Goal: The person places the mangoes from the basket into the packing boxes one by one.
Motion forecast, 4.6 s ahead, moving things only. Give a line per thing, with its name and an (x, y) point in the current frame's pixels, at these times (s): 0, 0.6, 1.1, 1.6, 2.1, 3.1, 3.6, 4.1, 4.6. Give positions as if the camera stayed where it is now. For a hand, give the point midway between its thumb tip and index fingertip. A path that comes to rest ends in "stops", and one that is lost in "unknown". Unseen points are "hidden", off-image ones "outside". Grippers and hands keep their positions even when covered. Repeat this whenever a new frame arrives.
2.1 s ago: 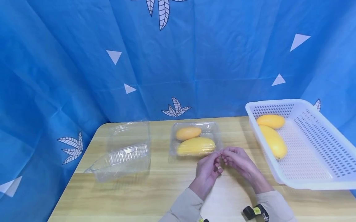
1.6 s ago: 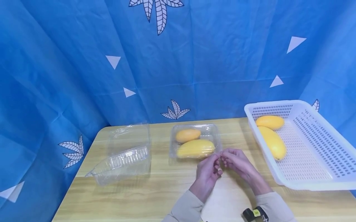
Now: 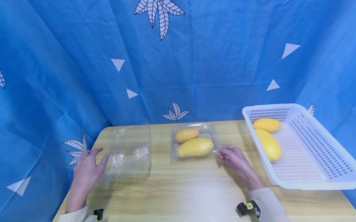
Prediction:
clear plastic box packed with two mangoes: (194, 141) (194, 140) (194, 139) (194, 135) (194, 131) (186, 127) (177, 127) (169, 128) (158, 129)
clear plastic clamshell box: (126, 157) (129, 157) (130, 160) (130, 162) (135, 168) (142, 182) (148, 184) (157, 184) (161, 184)
left hand: (101, 152) (99, 162) (101, 169) (99, 175) (101, 180) (106, 193) (112, 195) (120, 197) (125, 199)
right hand: (217, 150) (216, 149) (217, 147) (216, 143) (214, 139) (204, 134) (195, 134) (186, 135) (174, 137)

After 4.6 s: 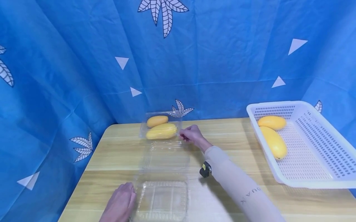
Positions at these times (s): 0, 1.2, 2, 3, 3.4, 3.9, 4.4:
clear plastic box packed with two mangoes: (162, 126) (152, 126) stops
clear plastic clamshell box: (165, 181) (184, 181) (203, 170) (207, 152) (207, 150) stops
left hand: (130, 195) (153, 194) (173, 177) (181, 159) (182, 154) stops
right hand: (178, 135) (184, 126) (215, 118) (255, 117) (265, 121) (264, 131) (266, 135)

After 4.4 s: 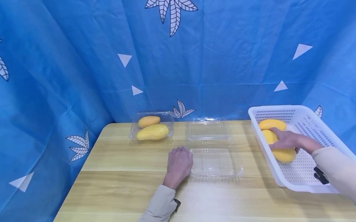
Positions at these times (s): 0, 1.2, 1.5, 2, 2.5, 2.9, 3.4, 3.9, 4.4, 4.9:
large yellow mango: (279, 147) (249, 130) (236, 138) (220, 150) (213, 159) (210, 164) stops
right hand: (268, 138) (245, 126) (235, 138) (220, 150) (211, 159) (208, 163) (209, 165) (211, 160) (224, 136) (250, 114)

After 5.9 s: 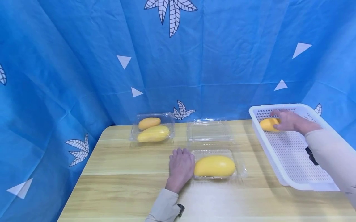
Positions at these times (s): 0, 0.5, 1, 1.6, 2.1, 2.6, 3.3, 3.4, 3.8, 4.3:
small orange-yellow mango: (272, 125) (271, 125) (274, 129) (285, 128) (286, 118) (276, 109) (249, 119) (245, 122) (231, 134) (219, 146)
right hand: (269, 120) (266, 126) (266, 130) (273, 124) (275, 114) (267, 105) (241, 114) (238, 119) (226, 133) (215, 145)

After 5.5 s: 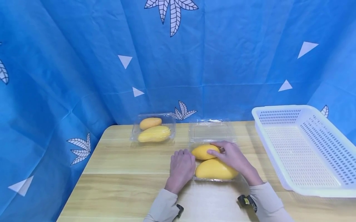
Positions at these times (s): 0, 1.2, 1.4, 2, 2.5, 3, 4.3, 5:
clear plastic clamshell box: (215, 152) (215, 153) (215, 152) (215, 150) (215, 146) (214, 151) (215, 159) (215, 160)
left hand: (188, 158) (189, 158) (188, 159) (188, 159) (188, 159) (186, 156) (183, 163) (183, 168)
right hand: (207, 148) (235, 132) (236, 133) (231, 135) (232, 133) (231, 133) (231, 140) (231, 142)

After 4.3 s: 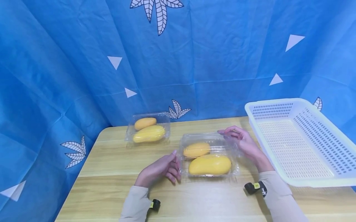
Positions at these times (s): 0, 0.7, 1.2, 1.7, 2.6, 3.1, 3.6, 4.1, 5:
left hand: (176, 161) (177, 167) (178, 173) stops

